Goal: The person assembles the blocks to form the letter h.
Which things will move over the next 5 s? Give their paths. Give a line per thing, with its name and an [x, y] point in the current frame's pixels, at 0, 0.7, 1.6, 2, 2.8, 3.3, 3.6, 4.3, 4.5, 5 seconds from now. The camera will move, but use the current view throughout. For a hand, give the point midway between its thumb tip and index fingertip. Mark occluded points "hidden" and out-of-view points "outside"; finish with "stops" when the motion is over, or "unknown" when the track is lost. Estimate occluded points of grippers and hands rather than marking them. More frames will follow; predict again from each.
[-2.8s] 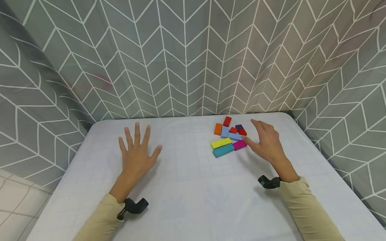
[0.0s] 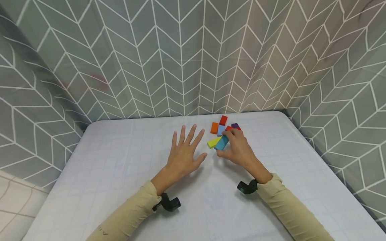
teal long block: [222, 143] [215, 143] [203, 147] [197, 150] [188, 161] [185, 167] [183, 170] [181, 175] stops
right hand: [220, 143] [212, 144] [200, 149] [193, 152] [184, 163] [181, 168] [178, 172] [177, 177] [176, 177] [184, 168]

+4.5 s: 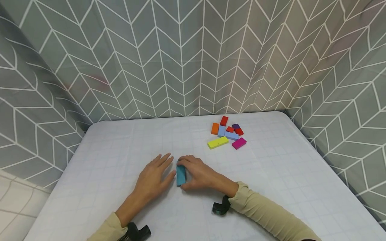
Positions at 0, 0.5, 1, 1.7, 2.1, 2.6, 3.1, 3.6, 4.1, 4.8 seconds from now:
left hand: [172, 166] [179, 175] [181, 178] stops
right hand: [176, 177] [185, 168] [201, 150] [214, 145] [215, 145] [217, 146] [218, 145] [218, 143] [216, 142] [212, 141]

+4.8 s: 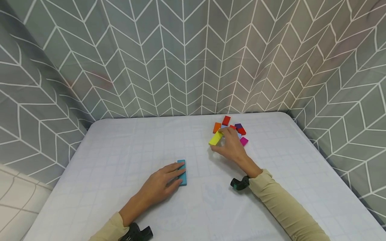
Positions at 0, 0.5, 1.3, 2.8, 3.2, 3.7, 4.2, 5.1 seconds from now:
yellow long block: [216, 139] [211, 139] [201, 140] [184, 147] [182, 149] stops
right hand: [214, 141] [209, 140] [199, 143] [181, 149] stops

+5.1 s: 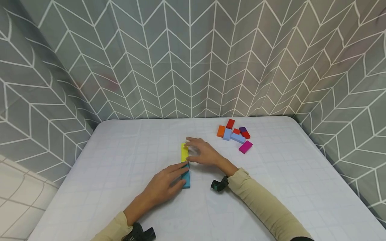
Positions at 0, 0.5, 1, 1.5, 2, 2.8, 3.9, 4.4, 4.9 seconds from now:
left hand: [186, 176] [185, 164] unknown
right hand: [184, 154] [199, 149] [217, 141] [231, 137] [235, 139] [236, 143] [235, 141] [235, 139] [233, 137]

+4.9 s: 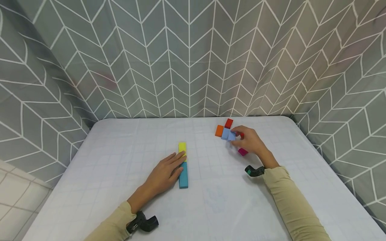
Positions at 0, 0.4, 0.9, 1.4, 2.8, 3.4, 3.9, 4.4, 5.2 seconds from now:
light blue block: [232, 136] [224, 133] [214, 131] [206, 129] [186, 134] [184, 136] stops
right hand: [231, 137] [223, 134] [212, 132] [204, 130] [183, 135] [182, 135] stops

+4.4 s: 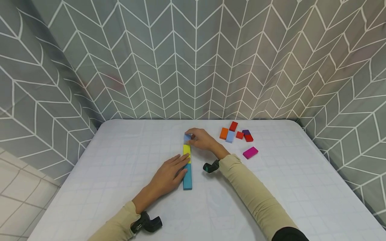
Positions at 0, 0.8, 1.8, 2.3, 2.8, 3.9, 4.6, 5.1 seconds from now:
right hand: [185, 138] [185, 139] [191, 140] [203, 138] [215, 137] [229, 137] stops

